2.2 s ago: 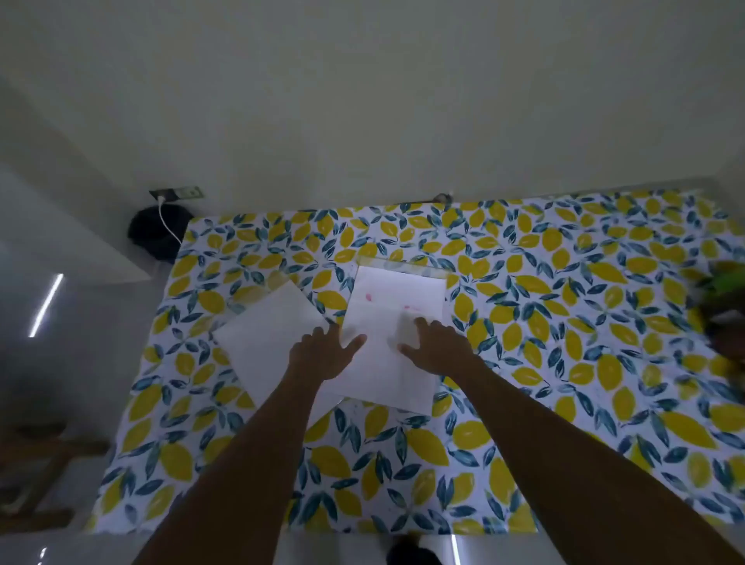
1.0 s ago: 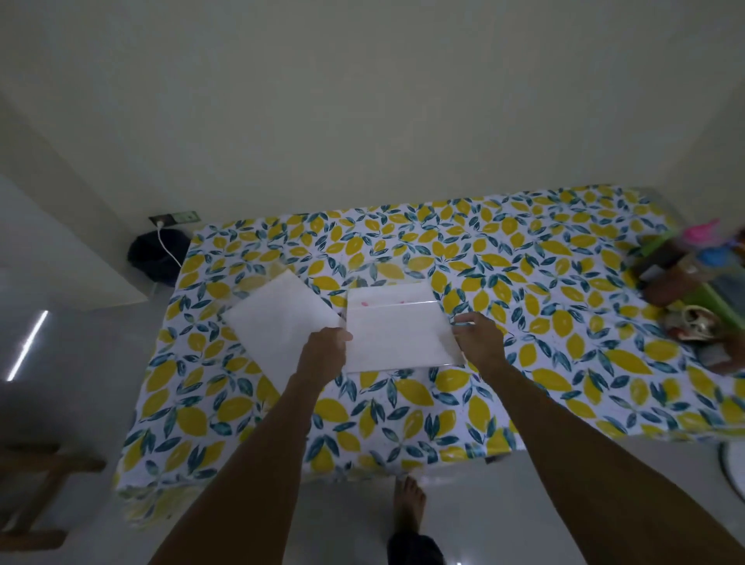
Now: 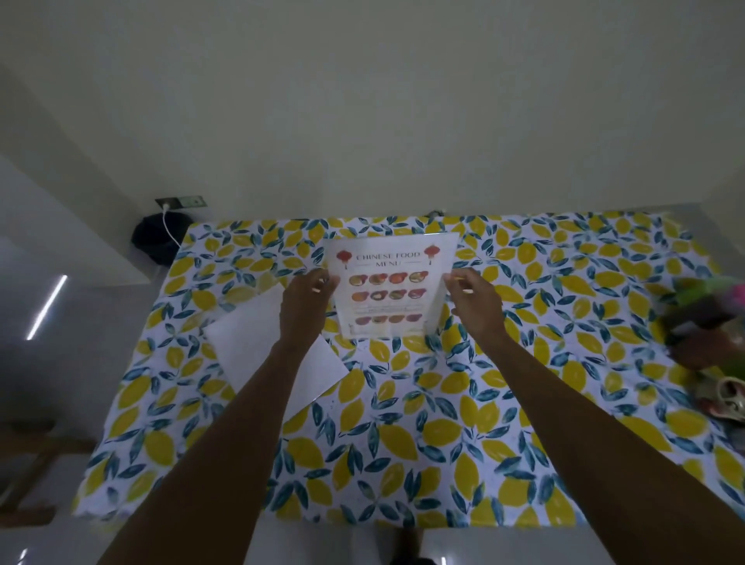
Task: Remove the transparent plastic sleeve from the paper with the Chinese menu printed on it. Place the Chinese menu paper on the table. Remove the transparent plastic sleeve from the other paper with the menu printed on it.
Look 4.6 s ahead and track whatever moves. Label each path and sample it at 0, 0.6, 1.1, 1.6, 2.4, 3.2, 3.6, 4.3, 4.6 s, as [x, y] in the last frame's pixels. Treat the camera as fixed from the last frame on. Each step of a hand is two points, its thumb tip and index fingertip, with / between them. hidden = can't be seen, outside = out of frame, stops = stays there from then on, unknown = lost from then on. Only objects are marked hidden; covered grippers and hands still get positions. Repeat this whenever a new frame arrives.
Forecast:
Thai food menu in clear stand: [265, 350] [265, 350] [265, 350] [265, 350] [265, 350] [256, 377] [242, 400] [242, 313] [256, 298]
left hand: [336, 276]/[332, 288] [339, 280]/[337, 282] [340, 300]/[328, 288] [264, 369]/[244, 360] [242, 374]/[223, 370] [187, 393]/[204, 370] [176, 404]/[185, 386] [186, 320]/[180, 336] [210, 329]/[202, 333]
right hand: [447, 275]/[448, 279] [444, 278]/[443, 286] [444, 299]/[452, 289] [363, 366]/[370, 347] [303, 359]/[309, 341] [318, 374]/[308, 365] [312, 409]/[302, 395] [300, 314]/[310, 325] [311, 316]/[313, 317]

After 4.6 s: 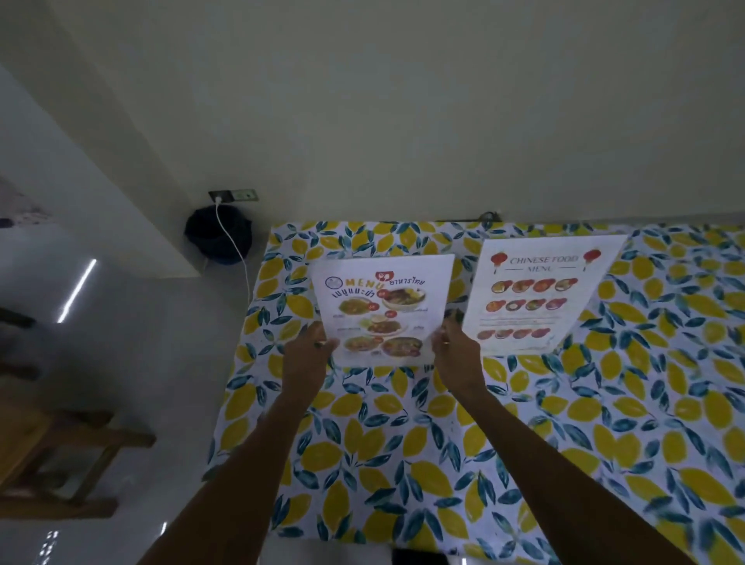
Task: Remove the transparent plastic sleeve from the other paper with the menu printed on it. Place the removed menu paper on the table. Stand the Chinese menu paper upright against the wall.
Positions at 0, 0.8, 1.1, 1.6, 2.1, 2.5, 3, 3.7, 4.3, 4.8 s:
Chinese food menu in clear stand: [533, 296] [533, 296] [533, 296] [533, 296] [533, 296] [529, 297] [607, 303] outside outside outside
left hand: [335, 343]/[328, 347] [346, 331]/[330, 321] [358, 349]/[319, 328] [454, 380]/[423, 345] [496, 343]/[454, 309] [483, 330]/[456, 312] [552, 340]/[525, 310] outside outside outside
right hand: [440, 333]/[439, 333] [433, 324]/[438, 315] [437, 350]/[447, 322] [539, 379]/[546, 345] [598, 351]/[599, 315] [576, 325]/[578, 326] [661, 338]/[673, 347] outside outside outside

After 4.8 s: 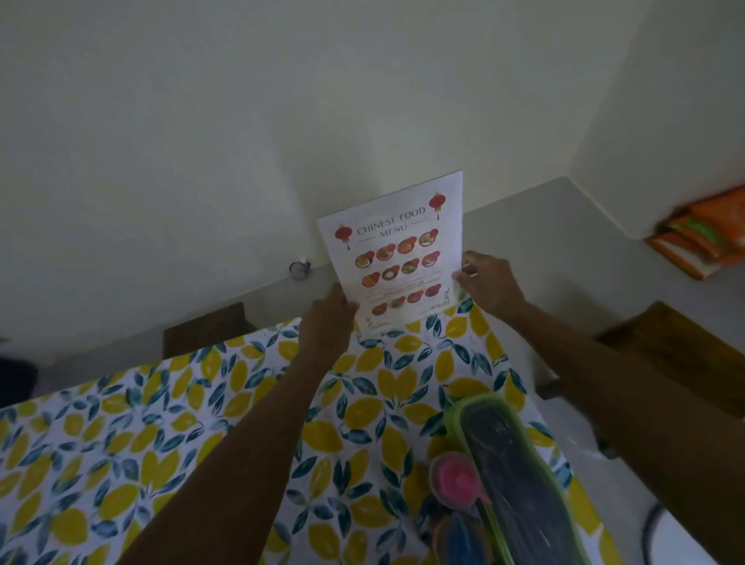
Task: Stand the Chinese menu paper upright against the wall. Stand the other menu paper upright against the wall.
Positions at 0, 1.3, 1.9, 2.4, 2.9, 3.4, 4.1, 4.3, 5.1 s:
left hand: [357, 302]/[348, 295] [344, 345]/[319, 316] outside outside outside outside outside outside outside
right hand: [457, 272]/[461, 271] [430, 325]/[441, 291] outside outside outside outside outside outside outside

